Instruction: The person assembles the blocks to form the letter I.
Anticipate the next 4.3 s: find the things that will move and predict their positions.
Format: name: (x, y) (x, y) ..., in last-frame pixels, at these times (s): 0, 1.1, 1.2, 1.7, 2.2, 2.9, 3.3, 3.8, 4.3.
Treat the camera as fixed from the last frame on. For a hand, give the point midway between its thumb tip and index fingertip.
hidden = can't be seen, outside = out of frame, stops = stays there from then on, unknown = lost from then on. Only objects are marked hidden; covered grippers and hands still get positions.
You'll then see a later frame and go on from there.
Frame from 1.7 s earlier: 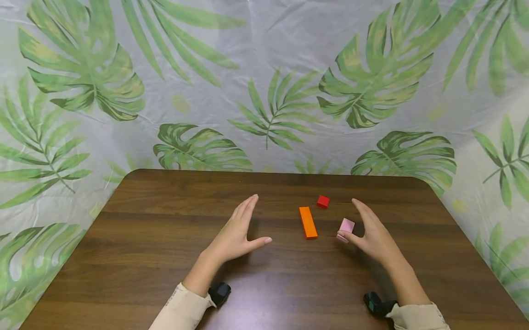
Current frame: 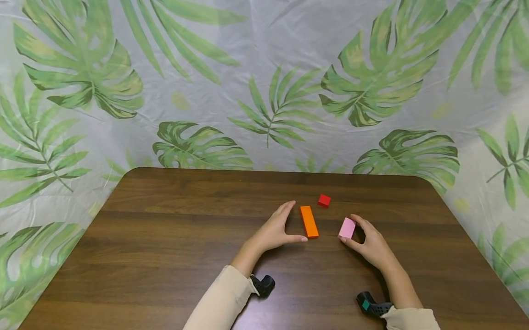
long orange block: (309, 222) hidden hidden (309, 223) (307, 224) (305, 224) (300, 225) (290, 226) (280, 226)

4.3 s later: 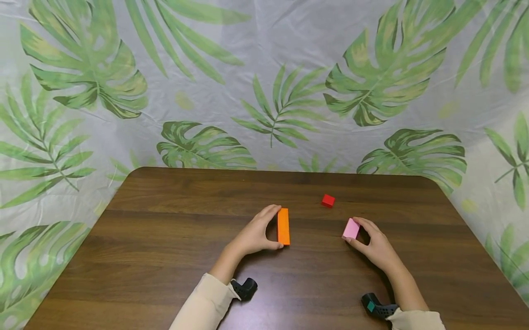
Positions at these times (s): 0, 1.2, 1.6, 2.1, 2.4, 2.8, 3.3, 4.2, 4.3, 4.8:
pink rectangular block: (351, 229) (351, 229) (351, 229) (352, 230) (351, 230) (350, 227) (347, 224) (322, 232) (319, 234) (302, 245)
right hand: (352, 228) (352, 228) (353, 227) (355, 228) (355, 229) (354, 227) (351, 224) (327, 233) (324, 234) (307, 245)

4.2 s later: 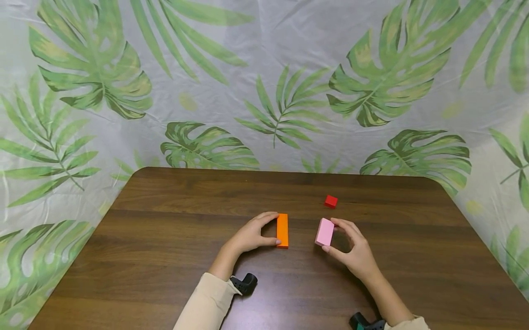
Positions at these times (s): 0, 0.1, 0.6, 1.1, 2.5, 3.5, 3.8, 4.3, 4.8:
pink rectangular block: (325, 233) (322, 235) (305, 246) (294, 256) (285, 268) (283, 262) stops
right hand: (330, 233) (327, 235) (310, 245) (298, 256) (289, 270) (288, 264) stops

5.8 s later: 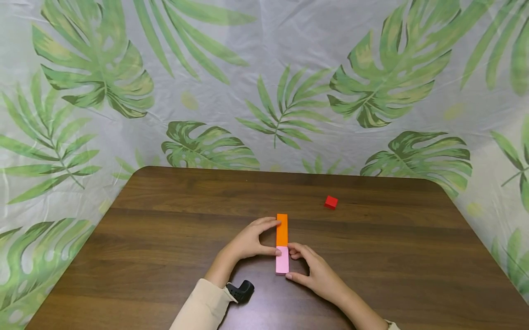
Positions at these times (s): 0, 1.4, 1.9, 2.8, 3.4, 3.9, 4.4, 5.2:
right hand: (289, 258) (301, 235) (309, 219) (330, 201) (333, 201) (333, 204) (333, 205) (327, 202)

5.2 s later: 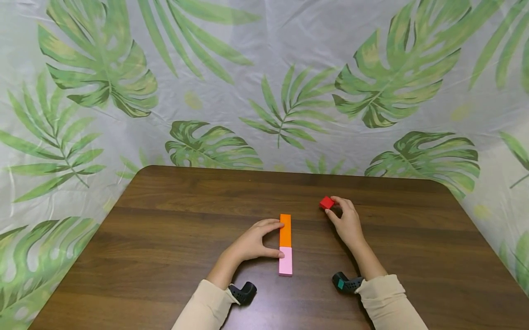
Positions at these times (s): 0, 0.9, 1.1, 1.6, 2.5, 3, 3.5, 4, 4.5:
small red block: (327, 203) (310, 201) (306, 202) (298, 203) (289, 204) stops
right hand: (331, 203) (315, 200) (311, 200) (303, 201) (294, 202) stops

